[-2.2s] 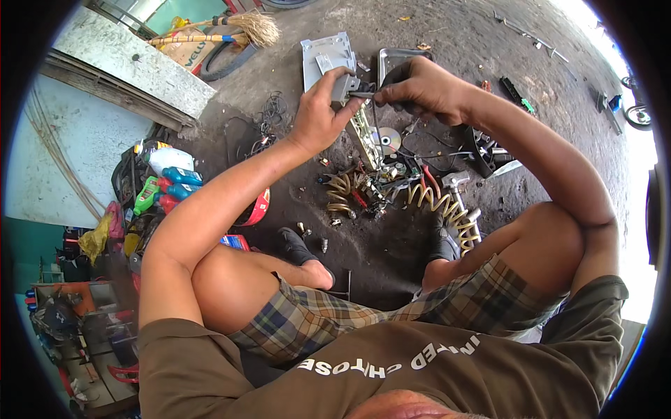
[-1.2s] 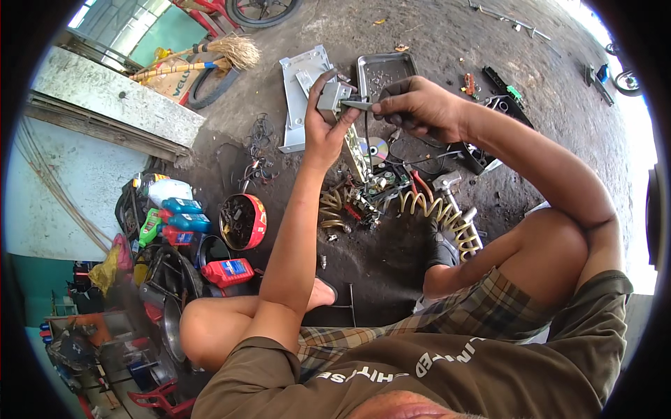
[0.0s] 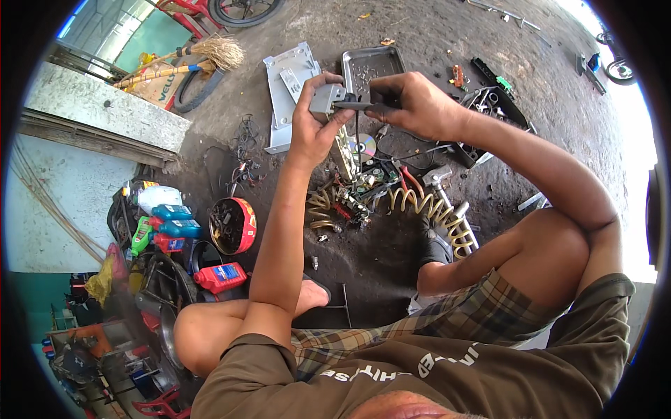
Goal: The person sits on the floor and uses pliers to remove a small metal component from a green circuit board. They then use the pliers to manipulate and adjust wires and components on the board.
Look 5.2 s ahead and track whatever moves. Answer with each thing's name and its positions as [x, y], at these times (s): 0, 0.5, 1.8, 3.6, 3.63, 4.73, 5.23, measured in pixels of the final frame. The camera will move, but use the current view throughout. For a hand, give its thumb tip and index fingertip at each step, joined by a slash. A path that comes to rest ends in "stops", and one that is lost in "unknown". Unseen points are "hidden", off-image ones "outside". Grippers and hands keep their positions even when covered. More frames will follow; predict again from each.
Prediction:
left hand: [354, 109]/[337, 79] [354, 111]/[338, 83] [348, 111]/[330, 83] [349, 114]/[332, 88] [349, 113]/[332, 87] [342, 114]/[320, 87] [346, 114]/[324, 87]
right hand: [378, 116]/[375, 102] [370, 84]/[370, 91] [361, 113]/[364, 103] [356, 110]/[370, 106] [359, 111]/[370, 105] [361, 118]/[360, 122] [356, 105]/[365, 115]

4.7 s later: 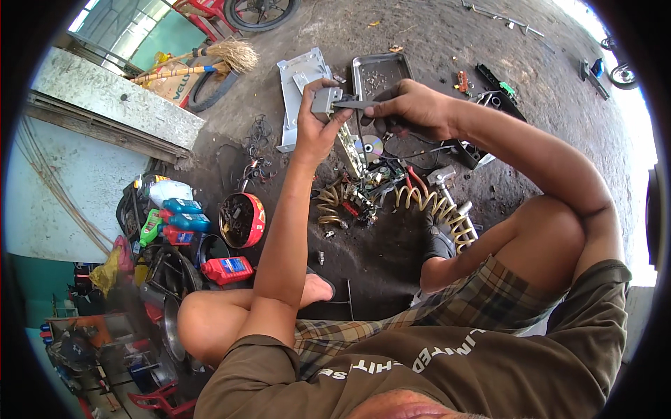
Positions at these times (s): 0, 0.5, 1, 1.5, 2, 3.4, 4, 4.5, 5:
dark-handled long-nose pliers: [371, 106] [368, 104] [370, 105] [365, 104] [370, 107] [359, 109] [357, 109] [351, 106] [355, 111]
small metal and black component with cable: [349, 98] [349, 98] [349, 99] [349, 99] [350, 100] [341, 100] [338, 102] [333, 101] [337, 105]
left hand: [351, 109]/[332, 84] [354, 109]/[335, 84] [354, 110]/[334, 84] [355, 111]/[335, 85] [356, 111]/[336, 85] [347, 110]/[326, 85] stops
right hand: [368, 112]/[367, 117] [364, 101]/[373, 111] [367, 99]/[365, 86] [377, 111]/[370, 101] [368, 101]/[378, 116] [358, 113]/[362, 114] [355, 107]/[357, 110] [348, 101]/[351, 102] [355, 114]/[359, 103]

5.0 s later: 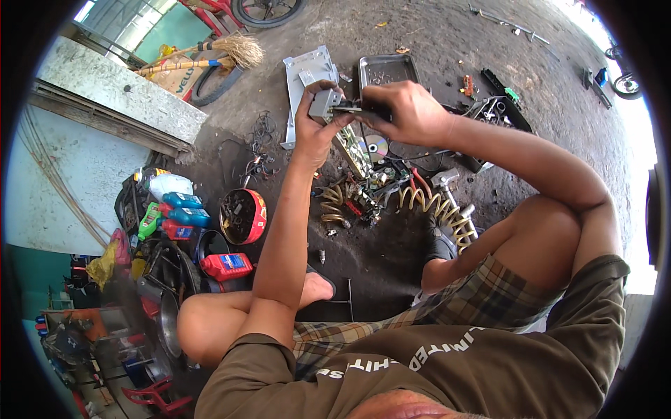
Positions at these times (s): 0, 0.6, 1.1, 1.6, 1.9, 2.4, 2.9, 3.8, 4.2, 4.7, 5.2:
long grey panel with green circuit board: [345, 140] [345, 139] [349, 139] [351, 140] [350, 140] [356, 140] [354, 140] [353, 137] [361, 139] stops
dark-handled long-nose pliers: [365, 110] [359, 108] [363, 109] [372, 110] [361, 107] [377, 112] [374, 112] [378, 102] [384, 86] stops
small metal and black component with cable: [347, 104] [343, 102] [348, 102] [353, 103] [351, 103] [359, 104] [356, 103] [355, 100] [364, 95] [366, 100] [363, 103]
left hand: [353, 117]/[333, 85] [349, 116]/[328, 84] [355, 118]/[335, 85] [357, 119]/[339, 86] [356, 118]/[338, 87] [365, 120]/[346, 87] [361, 118]/[341, 88] [364, 109]/[340, 83] [370, 106]/[346, 83] [367, 110]/[347, 83] [368, 115]/[345, 85]
right hand: [365, 114]/[369, 103] [362, 118]/[366, 102] [371, 116]/[362, 99] [376, 116]/[372, 108] [387, 116]/[367, 103] [372, 110]/[378, 123] [368, 116]/[379, 122] [379, 114]/[378, 100] [366, 102]/[367, 94] [362, 109]/[367, 85] [357, 111]/[363, 100]

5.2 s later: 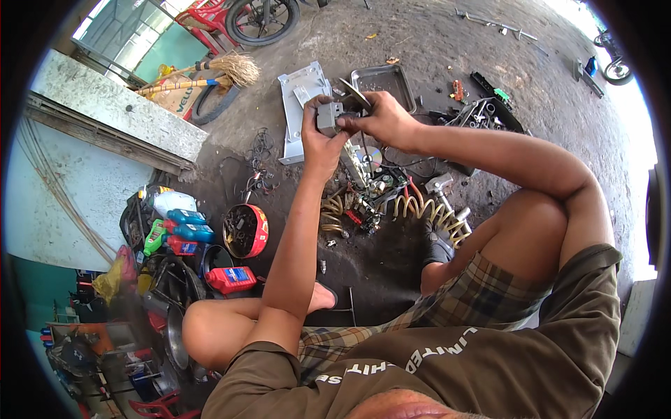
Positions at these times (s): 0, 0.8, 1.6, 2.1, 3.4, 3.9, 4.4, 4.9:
long grey panel with green circuit board: [348, 153] [343, 151] [322, 148] [308, 163] [329, 210] stops
dark-handled long-nose pliers: [365, 102] [366, 102] [376, 102] [370, 102] [351, 122] [347, 115] [346, 114] [370, 103]
small metal and black component with cable: [349, 116] [346, 117] [343, 118] [339, 114] [325, 144] [319, 138] [321, 138] [312, 140]
left hand: [355, 128]/[331, 101] [354, 132]/[327, 102] [308, 124]/[296, 105] [278, 167]/[272, 147] [322, 150]/[320, 138] [317, 142]/[315, 132] [318, 141]/[318, 131] [306, 140]/[308, 131]
right hand: [343, 125]/[349, 114] [344, 122]/[348, 122] [352, 112]/[356, 114] [348, 112]/[351, 115] [331, 143]/[336, 138] [325, 135]/[330, 132] [326, 134]/[331, 127] [366, 95]/[374, 103]

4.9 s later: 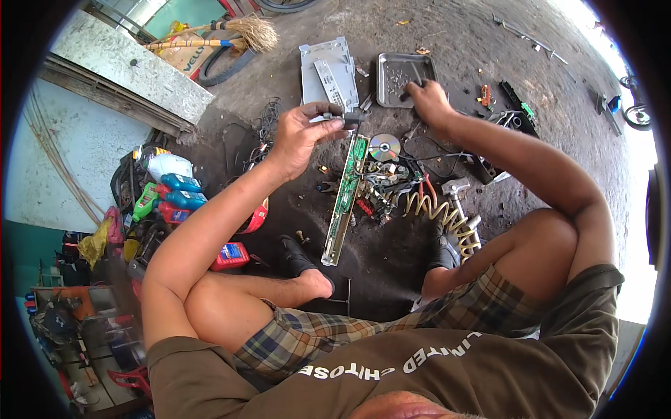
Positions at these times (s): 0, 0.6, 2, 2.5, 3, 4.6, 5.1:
dark-handled long-nose pliers: [408, 93] [389, 124] [389, 131] [389, 133] [381, 139] [384, 132] [397, 131]
small metal and black component with cable: [347, 122] [351, 128] [358, 138] [358, 138] [356, 139] [354, 135] [338, 125]
left hand: [341, 121]/[343, 111] [339, 133]/[344, 114] [338, 127]/[361, 128] [341, 131]/[359, 130] [339, 128]/[361, 132] [333, 114]/[359, 128] [314, 109]/[339, 119]
right hand: [406, 84]/[410, 94] [366, 140]/[367, 125] [371, 148]/[375, 128] [371, 149]/[378, 130] [370, 151]/[377, 131] [370, 147]/[369, 126] [385, 140]/[384, 127]

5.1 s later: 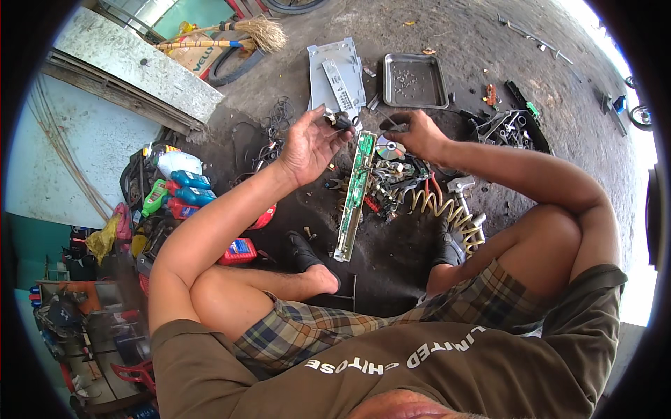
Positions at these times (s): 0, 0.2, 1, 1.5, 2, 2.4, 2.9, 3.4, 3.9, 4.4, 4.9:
dark-handled long-nose pliers: [399, 128] [402, 133] [402, 142] [387, 137] [396, 128] [398, 127] [398, 126] [397, 128] [386, 130] [380, 135] [385, 127]
small metal and black component with cable: [341, 122] [340, 121] [346, 124] [362, 137] [363, 143] [363, 143] [362, 141] [360, 137] [359, 132] [356, 133] [349, 135]
left hand: [318, 106]/[342, 116] [318, 108]/[339, 115] [330, 122]/[343, 122] [361, 161]/[365, 143] [364, 167]/[367, 142] [356, 158]/[363, 140] [349, 149]/[360, 136] [344, 139]/[356, 134] [354, 151]/[357, 121] [344, 140]/[346, 114] [341, 137]/[342, 119]
right hand: [388, 137]/[387, 125] [391, 140]/[391, 134] [395, 152]/[398, 149] [378, 149]/[367, 124] [373, 146]/[372, 137] [374, 143]/[376, 134] [376, 143]/[378, 133] [375, 143]/[375, 130] [369, 140]/[370, 145] [364, 139]/[369, 148] [357, 144]/[366, 142]

